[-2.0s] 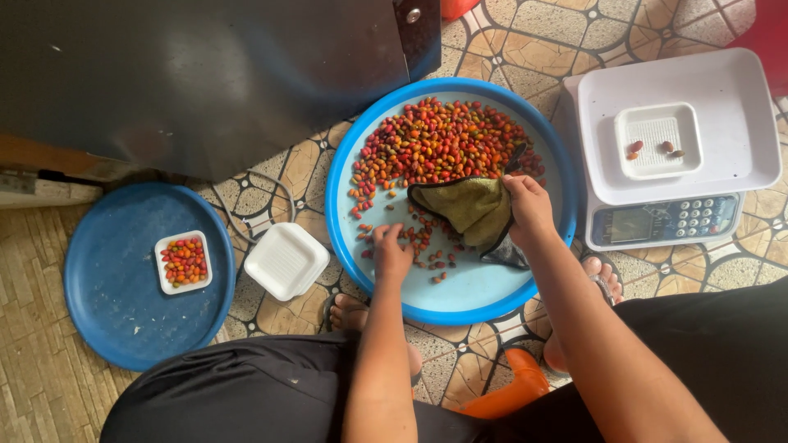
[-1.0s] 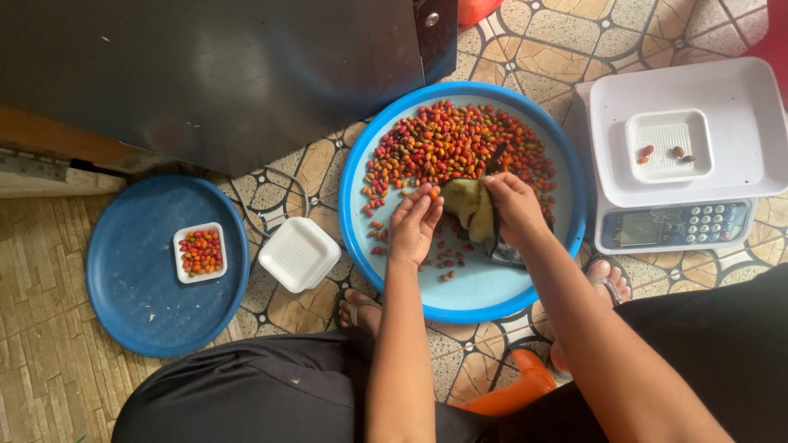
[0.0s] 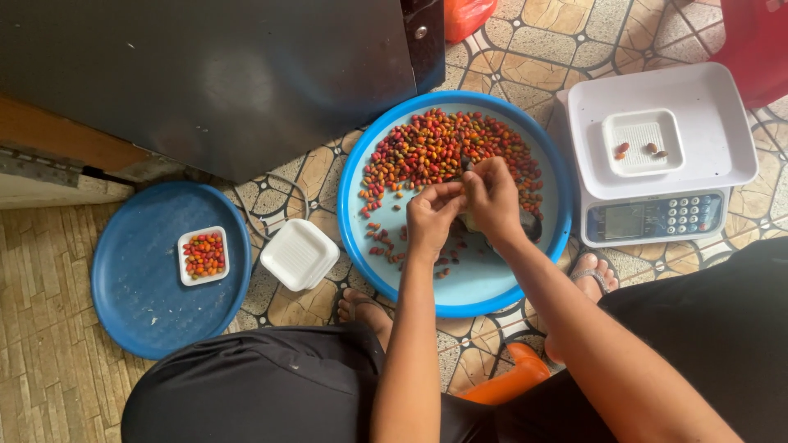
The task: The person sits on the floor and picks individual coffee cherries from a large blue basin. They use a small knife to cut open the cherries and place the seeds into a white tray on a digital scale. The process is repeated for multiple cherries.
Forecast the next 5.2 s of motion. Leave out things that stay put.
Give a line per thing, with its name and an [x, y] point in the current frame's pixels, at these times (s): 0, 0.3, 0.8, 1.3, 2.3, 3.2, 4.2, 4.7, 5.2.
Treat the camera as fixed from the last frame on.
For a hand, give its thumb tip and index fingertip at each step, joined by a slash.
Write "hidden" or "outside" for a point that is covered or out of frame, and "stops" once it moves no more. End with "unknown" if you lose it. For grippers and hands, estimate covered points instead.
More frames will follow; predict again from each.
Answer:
green and grey cloth with black trim: [474, 217] [475, 206] [466, 205] [469, 207] [466, 199] [478, 203] [478, 207] [477, 212] [472, 217]
small red-orange coffee cherry: hidden hidden hidden hidden [432, 193] [471, 182] [467, 185] [444, 180] [448, 179]
left hand: [475, 193]/[465, 182] [465, 195]/[461, 181] [411, 223]/[406, 219] [421, 254]/[421, 250] [425, 190]/[428, 184] [472, 187]/[468, 177] [463, 188]/[463, 178] [442, 179]/[439, 173] [449, 180]/[446, 171]
right hand: [469, 174]/[471, 172] [479, 166]/[481, 168] [485, 179]/[487, 181] [500, 184]/[501, 186] [476, 182]/[474, 176] [474, 171]/[477, 177] [474, 174]/[476, 172] [470, 180]/[466, 175] [454, 179]/[461, 172]

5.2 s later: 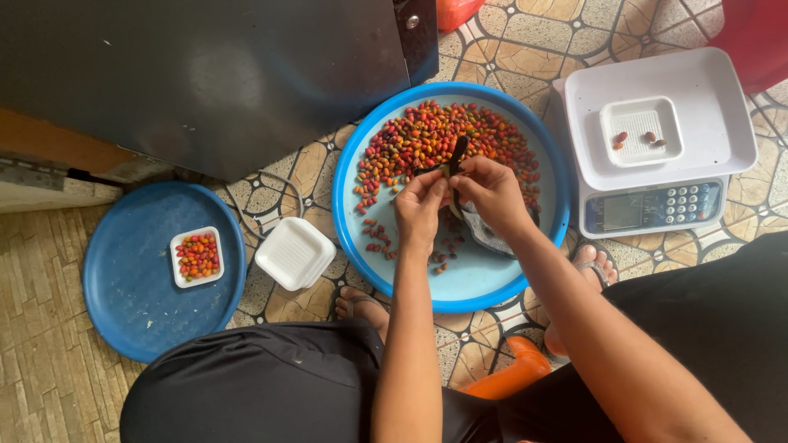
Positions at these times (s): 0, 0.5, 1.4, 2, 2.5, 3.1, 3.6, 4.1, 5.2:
left hand: [447, 178]/[443, 169] [449, 176]/[447, 166] [458, 180]/[453, 166] [451, 174]/[448, 165] [452, 175]/[448, 163] [458, 177]/[451, 166] [457, 175]/[450, 161] [450, 175]/[448, 167] [462, 178]/[458, 166]
right hand: [452, 177]/[459, 170] [459, 171]/[465, 169] [459, 170]/[466, 168] [457, 170]/[464, 171] [460, 165]/[467, 168] [462, 166]/[467, 166] [460, 164]/[465, 166] [450, 172]/[454, 172] [462, 163]/[465, 162]

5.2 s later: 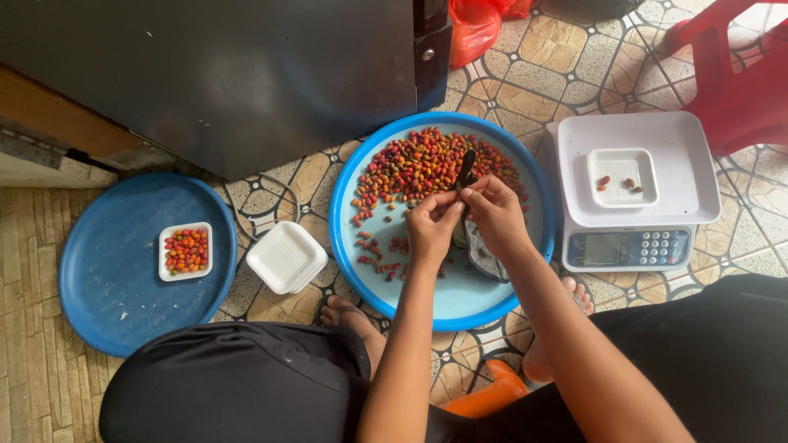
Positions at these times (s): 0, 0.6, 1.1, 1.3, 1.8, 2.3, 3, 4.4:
left hand: [463, 205]/[460, 193] [457, 200]/[455, 193] [450, 196]/[445, 186] [450, 198]/[447, 185] [456, 203]/[451, 191] [461, 205]/[457, 194] [467, 206]/[461, 194] [460, 204]/[457, 196]

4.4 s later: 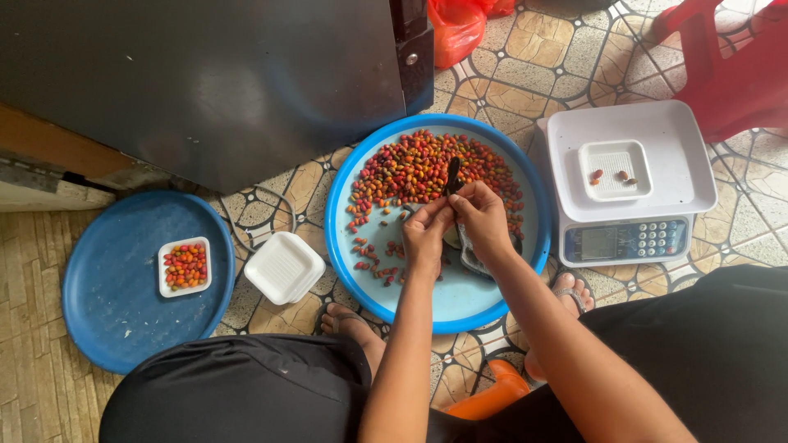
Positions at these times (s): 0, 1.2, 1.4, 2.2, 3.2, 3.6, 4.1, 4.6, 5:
small red-orange coffee cherry: [448, 201] [457, 202] [444, 202] [445, 204] [464, 200] [455, 194] [460, 203] [450, 221] [436, 206]
left hand: [453, 205]/[449, 196] [459, 207]/[453, 193] [445, 204]/[440, 194] [444, 204]/[443, 197] [460, 210]/[453, 197] [444, 205]/[438, 194] [455, 213]/[449, 206] [442, 228]/[442, 225] [429, 210]/[424, 208]
right hand: [452, 197]/[453, 197] [457, 193]/[463, 194] [447, 201]/[453, 200] [443, 202]/[449, 199] [457, 193]/[464, 191] [448, 196]/[454, 196] [453, 196]/[457, 194] [450, 219]/[452, 217] [445, 223]/[448, 222]

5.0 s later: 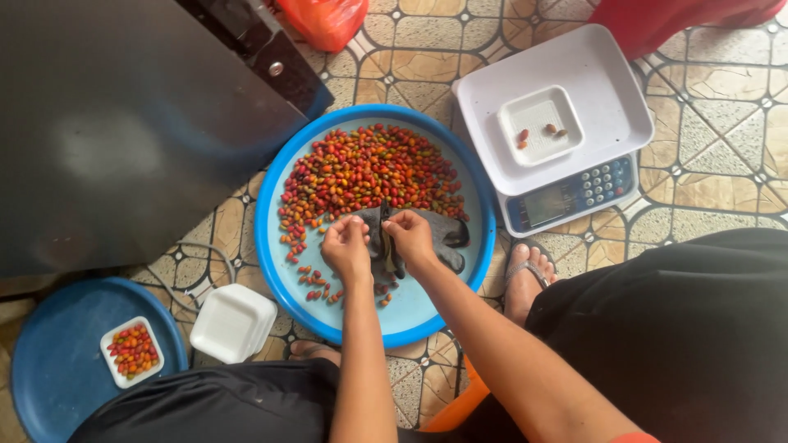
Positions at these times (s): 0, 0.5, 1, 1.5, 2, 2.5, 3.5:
small red-orange coffee cherry: [358, 223] [519, 168] [547, 128] stops
left hand: [361, 220]/[356, 218] [516, 175]/[513, 170] [525, 158]/[519, 151] [345, 193]/[341, 186] [301, 268]/[302, 259] [331, 237]/[326, 221] [347, 240]/[349, 232]
right hand: [384, 224]/[387, 223] [377, 229]/[380, 228] [372, 227]/[375, 227] [389, 222]/[391, 226] [410, 219]/[410, 219] [413, 215]/[413, 216] [391, 218]/[393, 218]

